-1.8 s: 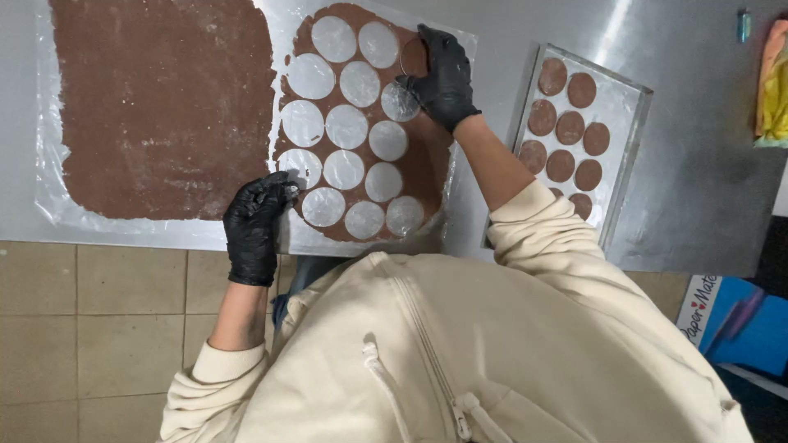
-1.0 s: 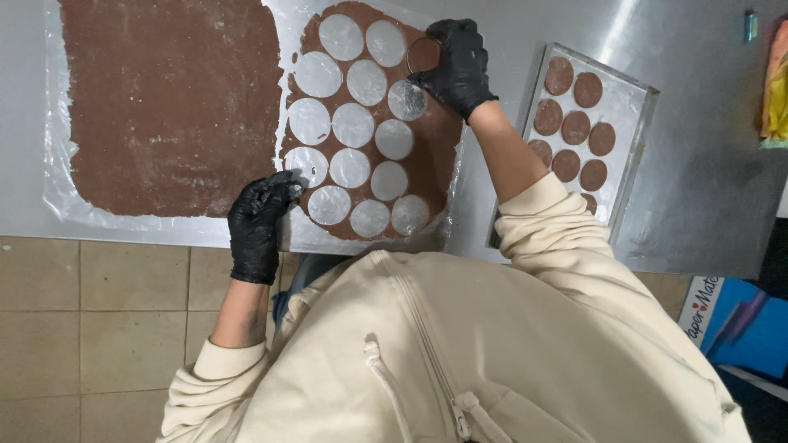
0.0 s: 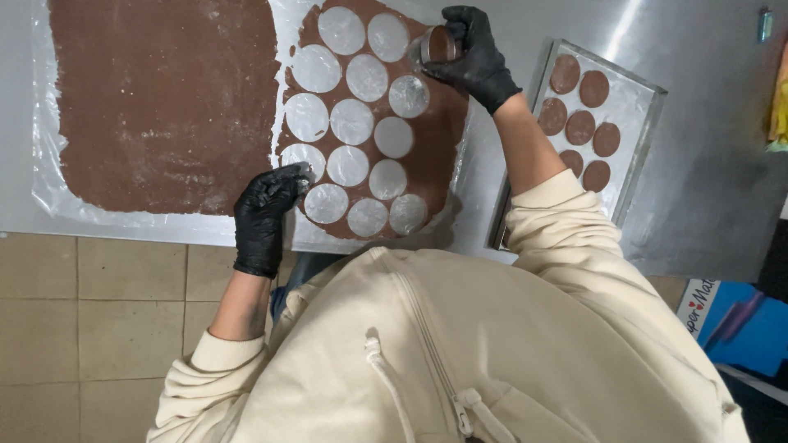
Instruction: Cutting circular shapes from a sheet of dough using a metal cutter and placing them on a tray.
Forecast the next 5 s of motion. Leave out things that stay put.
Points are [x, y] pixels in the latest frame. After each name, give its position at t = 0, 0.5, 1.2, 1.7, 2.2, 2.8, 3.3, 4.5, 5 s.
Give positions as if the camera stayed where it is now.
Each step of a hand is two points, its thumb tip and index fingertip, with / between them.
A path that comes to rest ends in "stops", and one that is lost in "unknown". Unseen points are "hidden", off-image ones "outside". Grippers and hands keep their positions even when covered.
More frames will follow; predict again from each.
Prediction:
round metal cutter: [440, 46] [399, 135] [387, 149] [421, 156] [445, 161] [519, 238] [517, 242] [411, 148] [383, 175]
brown dough disc: [440, 44] [395, 135] [421, 147] [438, 155] [471, 164] [509, 107] [519, 78] [578, 108] [578, 108]
left hand: [293, 189]/[293, 172] [365, 121]/[394, 101] [361, 133]/[384, 117] [398, 140]/[423, 130] [426, 157]/[438, 140] [484, 102]/[484, 93] [470, 62]/[466, 58] [296, 221]/[299, 208] [262, 212]/[260, 198]
right hand: [425, 70]/[450, 14] [383, 163]/[388, 105] [380, 176]/[373, 152] [405, 187]/[410, 175] [429, 193]/[442, 183] [497, 256]/[511, 253] [499, 261]/[513, 258] [418, 170]/[412, 168] [396, 198]/[393, 193]

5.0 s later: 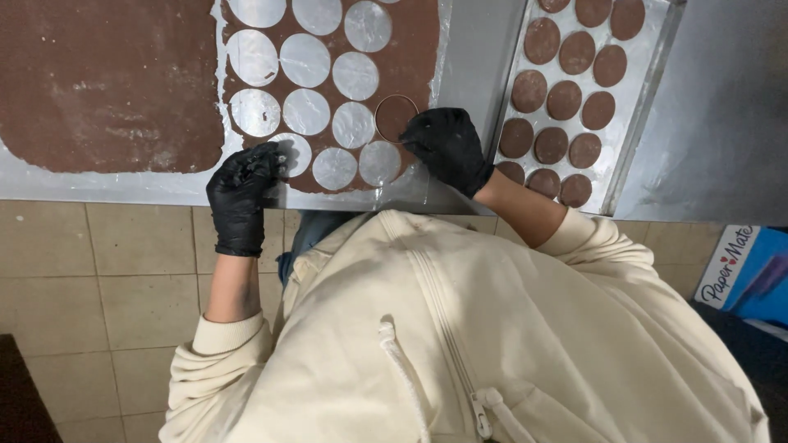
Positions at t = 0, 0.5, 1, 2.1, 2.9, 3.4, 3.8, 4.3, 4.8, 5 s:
brown dough disc: hidden hidden hidden hidden hidden [399, 113] [399, 113] [389, 114] [385, 122] [383, 122]
left hand: [267, 163]/[264, 148] [270, 160]/[266, 145] [267, 154]/[265, 141] [264, 152]/[268, 139] [274, 142]/[277, 126] [292, 136]/[298, 122] [305, 137]/[313, 126] [311, 136]/[319, 125] [351, 120]/[353, 92] [354, 118]/[359, 92]
right hand: [411, 145]/[408, 139] [417, 143]/[411, 135] [382, 116]/[377, 73] [355, 93]/[371, 34] [359, 113]/[379, 48] [390, 108]/[412, 49] [378, 147]/[386, 80] [376, 146]/[384, 82] [373, 139]/[377, 91] [385, 113]/[377, 98]

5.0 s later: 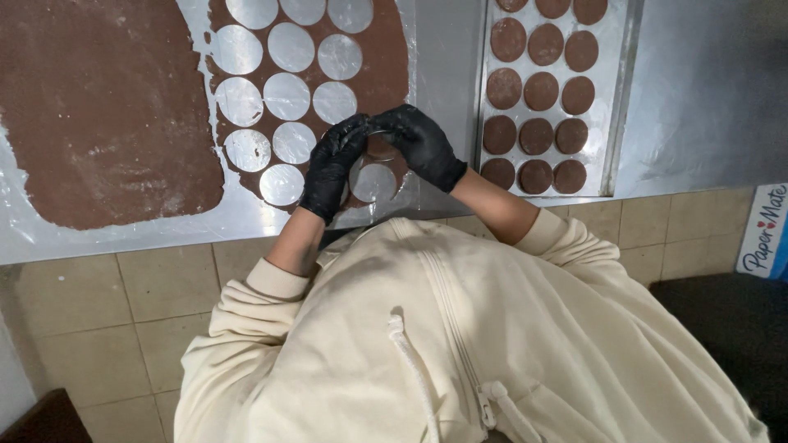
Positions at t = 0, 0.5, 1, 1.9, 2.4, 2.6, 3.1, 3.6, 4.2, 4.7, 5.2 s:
round metal cutter: [382, 140] [373, 136] [383, 137] [467, 130] [614, 209] [618, 218] [604, 211] [598, 207] [593, 200] stops
brown dough disc: [382, 145] [375, 136] [395, 137] [427, 129] [591, 148] [597, 169] [604, 166] [639, 164] stops
left hand: [357, 143]/[359, 119] [343, 117]/[380, 111] [360, 122]/[380, 98] [370, 125]/[381, 116] [520, 158]/[536, 136] [526, 176]/[536, 163] [517, 165]/[523, 155] [523, 151]/[529, 138] [498, 172]/[498, 170] [471, 171]/[483, 173] [474, 174]/[485, 174]
right hand: [386, 135]/[376, 123] [390, 125]/[377, 103] [384, 159]/[371, 127] [450, 160]/[466, 154] [589, 223]/[608, 219] [594, 230]/[609, 232] [581, 226]/[598, 226] [577, 223]/[592, 222] [571, 219]/[589, 219] stops

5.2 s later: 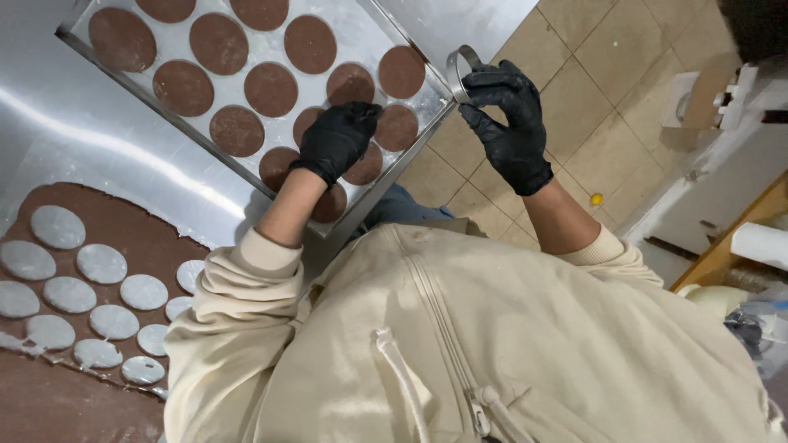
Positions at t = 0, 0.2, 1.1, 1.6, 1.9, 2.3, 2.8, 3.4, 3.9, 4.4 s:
round metal cutter: [463, 74] [466, 73] [476, 87] [469, 88] [471, 85] [467, 83] [469, 83] [463, 77] [458, 76] [429, 86]
left hand: [363, 126]/[376, 112] [348, 104]/[355, 93] unknown
right hand: [462, 111]/[473, 101] [463, 109]/[473, 98] [474, 119]/[482, 108] [471, 119]/[478, 108] [472, 117]/[479, 108] [467, 114]/[474, 106] [470, 113]/[477, 104] [464, 110]/[472, 100] [458, 111]/[468, 101] [435, 130]/[434, 121]

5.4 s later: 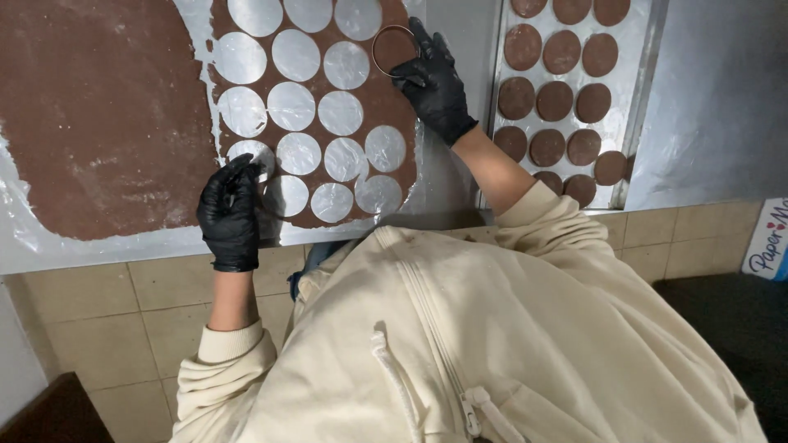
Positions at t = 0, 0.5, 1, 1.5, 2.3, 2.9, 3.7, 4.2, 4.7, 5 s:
round metal cutter: [395, 50] [401, 49] [399, 46] [399, 48] hidden hidden [416, 47] [415, 48] [414, 60] [415, 55]
left hand: [247, 179]/[241, 161] [250, 180]/[241, 162] [251, 179]/[241, 160] [249, 179]/[240, 161] [247, 181]/[236, 161] [244, 185]/[236, 166] [240, 187]/[231, 168] [277, 173]/[272, 155] [284, 170]/[280, 151] [317, 136]/[318, 114]
right hand: [397, 81]/[397, 73] [412, 79]/[430, 31] [394, 78]/[411, 15] [390, 76]/[408, 18] unknown

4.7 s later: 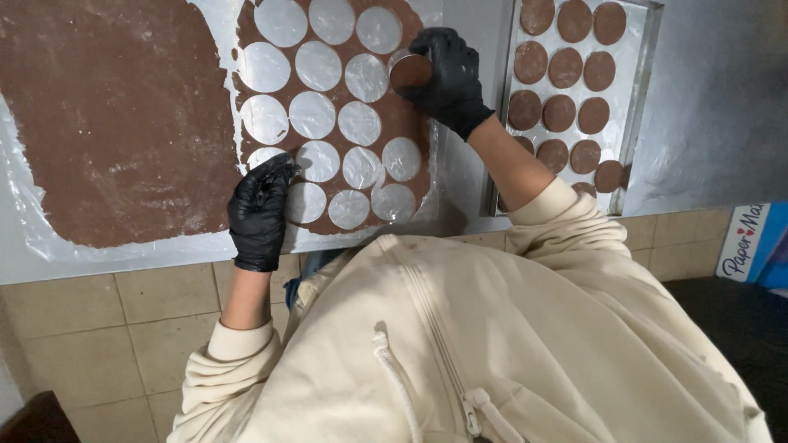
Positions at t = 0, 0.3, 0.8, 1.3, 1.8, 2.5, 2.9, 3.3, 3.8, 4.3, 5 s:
round metal cutter: [411, 74] [413, 70] [390, 119] [400, 130] [406, 139] [409, 133] [406, 132] [505, 122] [580, 195] [576, 190] [565, 182]
brown dough disc: [411, 74] [414, 73] [388, 118] hidden hidden [411, 132] [408, 132] [395, 140] [486, 120] [491, 119] [490, 114]
left hand: [284, 179]/[281, 161] [318, 146]/[319, 125] [354, 100]/[397, 95] [381, 115]/[403, 95] [396, 125]/[406, 98] [419, 152]/[411, 105] [412, 144]/[406, 104] [401, 132]/[410, 118] [499, 112]/[511, 93] [504, 94]/[507, 91] [497, 73]/[496, 74]
right hand: [401, 90]/[417, 44] [420, 61]/[422, 40] [400, 122]/[401, 89] [391, 145]/[396, 113] [405, 158]/[410, 138] [409, 160]/[418, 141] [407, 161]/[416, 145] [491, 152]/[501, 146] [561, 211]/[577, 211] [556, 209]/[572, 207] [546, 201]/[560, 197]

